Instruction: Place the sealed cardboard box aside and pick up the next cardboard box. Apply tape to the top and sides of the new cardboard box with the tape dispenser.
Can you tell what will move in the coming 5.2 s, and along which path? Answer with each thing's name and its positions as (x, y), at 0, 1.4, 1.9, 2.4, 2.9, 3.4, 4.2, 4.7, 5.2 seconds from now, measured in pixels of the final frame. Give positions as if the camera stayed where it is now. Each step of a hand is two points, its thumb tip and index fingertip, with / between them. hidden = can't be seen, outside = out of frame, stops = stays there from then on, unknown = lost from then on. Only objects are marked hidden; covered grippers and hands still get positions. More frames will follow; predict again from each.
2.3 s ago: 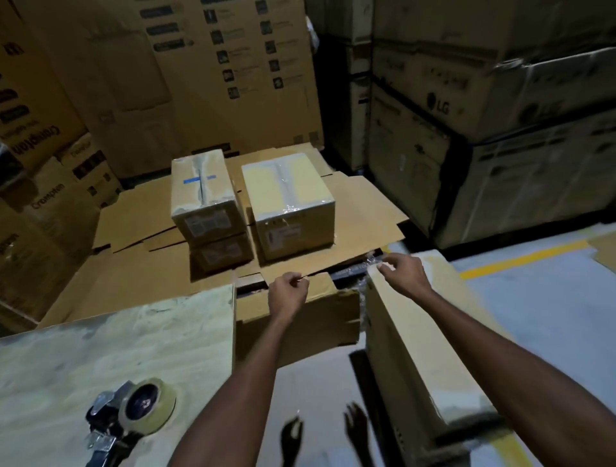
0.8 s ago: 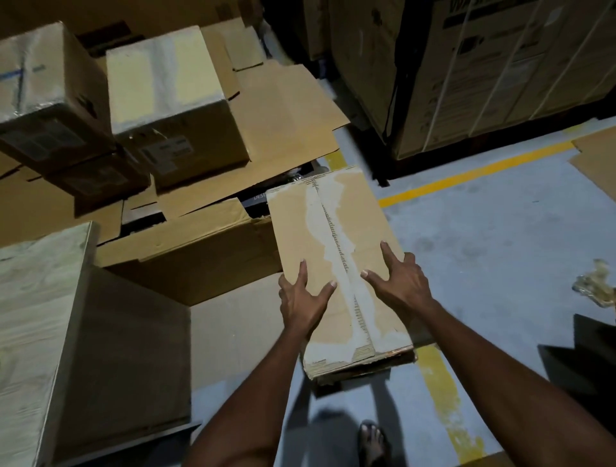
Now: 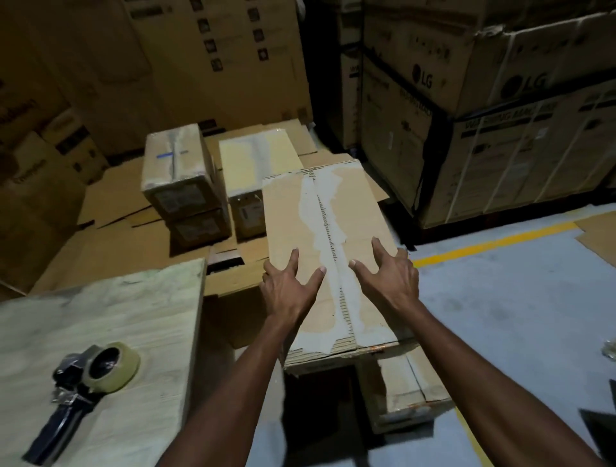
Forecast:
cardboard box with torn white seam: (332, 262) outside outside outside outside outside outside stops
handheld tape dispenser with clear tape roll: (85, 390) (85, 390) (85, 390) (85, 390) (85, 390) (84, 385) (123, 375) (106, 383) (7, 344)
left hand: (322, 266)/(293, 249) outside outside outside outside outside outside outside outside
right hand: (353, 259)/(375, 239) outside outside outside outside (1, 397)/(21, 392) (76, 398)/(45, 413) (47, 406)/(17, 415) outside

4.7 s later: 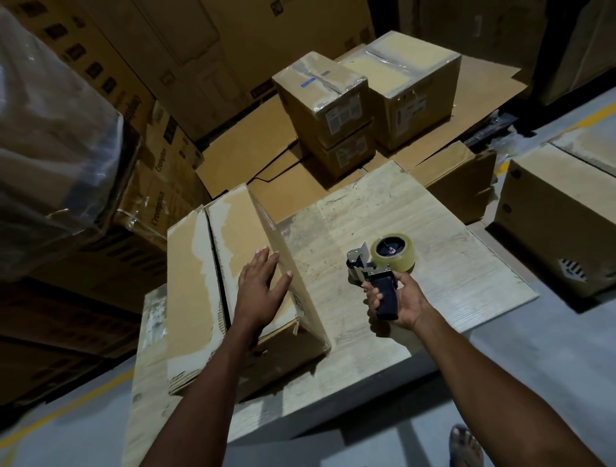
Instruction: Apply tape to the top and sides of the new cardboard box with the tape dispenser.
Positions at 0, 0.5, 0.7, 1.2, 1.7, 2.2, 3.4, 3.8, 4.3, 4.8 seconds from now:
cardboard box with torn white seam: (239, 294) (232, 297) (237, 299) (250, 292) (267, 294) (284, 291) (276, 283) (276, 272) stops
handheld tape dispenser with clear tape roll: (382, 270) (330, 230) (302, 226) (282, 233) (285, 234) (301, 205) (293, 189) (256, 181) (240, 163) (239, 151)
left hand: (287, 272)/(278, 250) (254, 277)/(261, 258) (204, 289)/(215, 265) (194, 282)/(188, 267) (214, 290)/(204, 283) (249, 289)/(230, 286) (269, 280)/(272, 276) (230, 245)/(204, 216) (198, 236)/(211, 238) (199, 199)/(200, 185)
right hand: (385, 273)/(361, 287) (324, 244)/(306, 268) (285, 244)/(271, 271) (262, 253)/(250, 285) (272, 250)/(269, 286) (301, 218)/(304, 260) (295, 197)/(297, 234) (248, 191)/(246, 221) (226, 170)/(228, 203) (226, 158)/(232, 192)

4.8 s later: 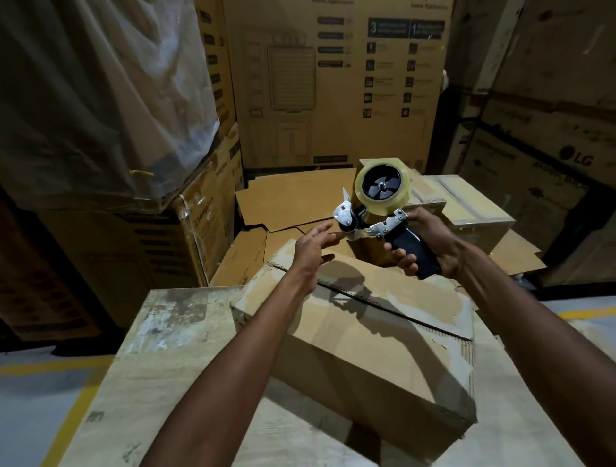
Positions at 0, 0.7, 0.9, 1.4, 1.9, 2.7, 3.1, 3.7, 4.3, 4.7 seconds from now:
handheld tape dispenser with clear tape roll: (383, 214) (381, 216) (378, 219) (352, 242) (318, 252) (305, 257) (305, 258) (308, 260) (310, 264) (318, 265)
left hand: (334, 237)/(335, 224) (346, 256)/(344, 259) (345, 255)/(351, 268) (300, 269)/(309, 270) (266, 251)/(265, 265) (266, 258)/(257, 270) (265, 263)/(264, 267) (266, 266)/(270, 261) (270, 279)/(276, 262) (269, 277)/(276, 266)
right hand: (398, 218)/(387, 249) (399, 216)/(385, 251) (398, 219)/(384, 255) (373, 242)/(368, 277) (337, 251)/(338, 279) (324, 256)/(329, 282) (323, 256)/(329, 282) (323, 262)/(330, 290) (324, 265)/(332, 292) (335, 266)/(343, 293)

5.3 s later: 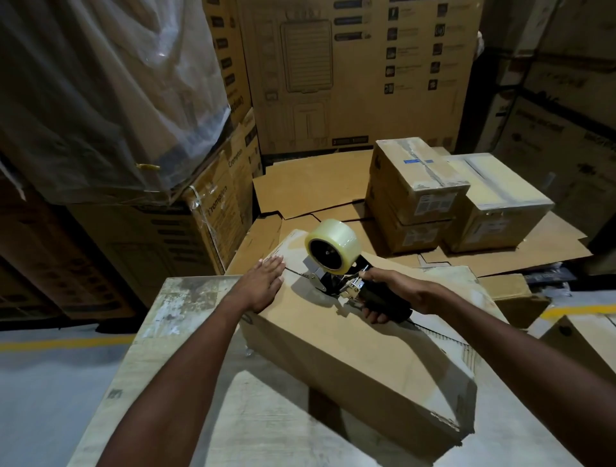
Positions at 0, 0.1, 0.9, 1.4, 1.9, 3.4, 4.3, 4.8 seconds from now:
cardboard box with torn white seam: (358, 332) (358, 331) (362, 333) (366, 334) (393, 337) (440, 344) (487, 351) (501, 346)
handheld tape dispenser with clear tape roll: (343, 272) (342, 272) (386, 286) (417, 294) (466, 311) (594, 359) (605, 374) (592, 385)
left hand: (280, 275)/(283, 257) (279, 274)/(282, 257) (305, 285)/(307, 267) (303, 285)/(308, 270) (366, 309)/(362, 286) (404, 328)/(389, 305) (457, 383)/(428, 323) (467, 383)/(428, 322)
right hand: (360, 274)/(363, 308) (359, 274)/(364, 308) (400, 288)/(403, 324) (425, 294)/(432, 328) (466, 310)/(470, 348) (576, 355)/(574, 395) (582, 373)/(578, 411) (569, 389)/(572, 425)

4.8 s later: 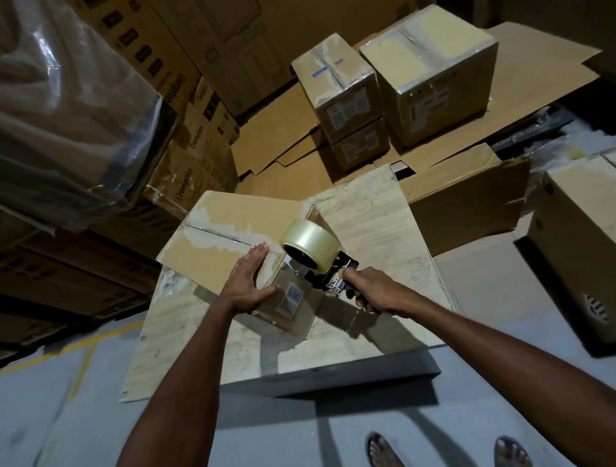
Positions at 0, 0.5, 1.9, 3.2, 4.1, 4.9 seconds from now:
cardboard box with torn white seam: (245, 255) (246, 257) (237, 265) (186, 263) stops
handheld tape dispenser with clear tape roll: (321, 264) (318, 260) (386, 256) (392, 248) stops
left hand: (278, 283)/(266, 244) (278, 281)/(266, 242) (246, 311)/(238, 261) (207, 314)/(198, 276) (195, 298)/(194, 279) (186, 296)/(193, 278)
right hand: (340, 269)/(352, 295) (335, 264)/(333, 286) (390, 257)/(371, 270) (214, 290)/(214, 267) (226, 292)/(223, 265) (218, 285)/(223, 269)

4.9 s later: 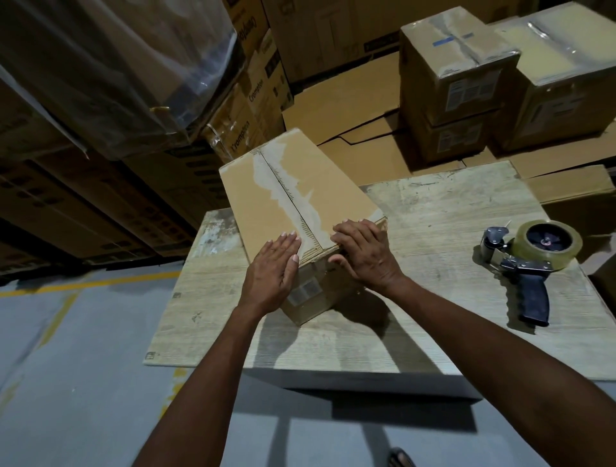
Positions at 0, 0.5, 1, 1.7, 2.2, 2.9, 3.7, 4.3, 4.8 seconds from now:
left hand: (293, 256)/(295, 236) (290, 237)/(296, 229) (297, 215)/(299, 199) (292, 210)/(295, 197) (291, 210)/(295, 197) (292, 189)/(283, 172) (281, 173)/(277, 160) (274, 164)/(269, 152) (265, 156)/(263, 145)
right hand: (332, 251)/(337, 233) (337, 261)/(335, 235) (320, 239)/(303, 215) (335, 248)/(314, 242) (338, 256)/(319, 252) (308, 231)/(295, 213) (294, 210)/(289, 201) (278, 193)/(278, 175) (283, 193)/(286, 191)

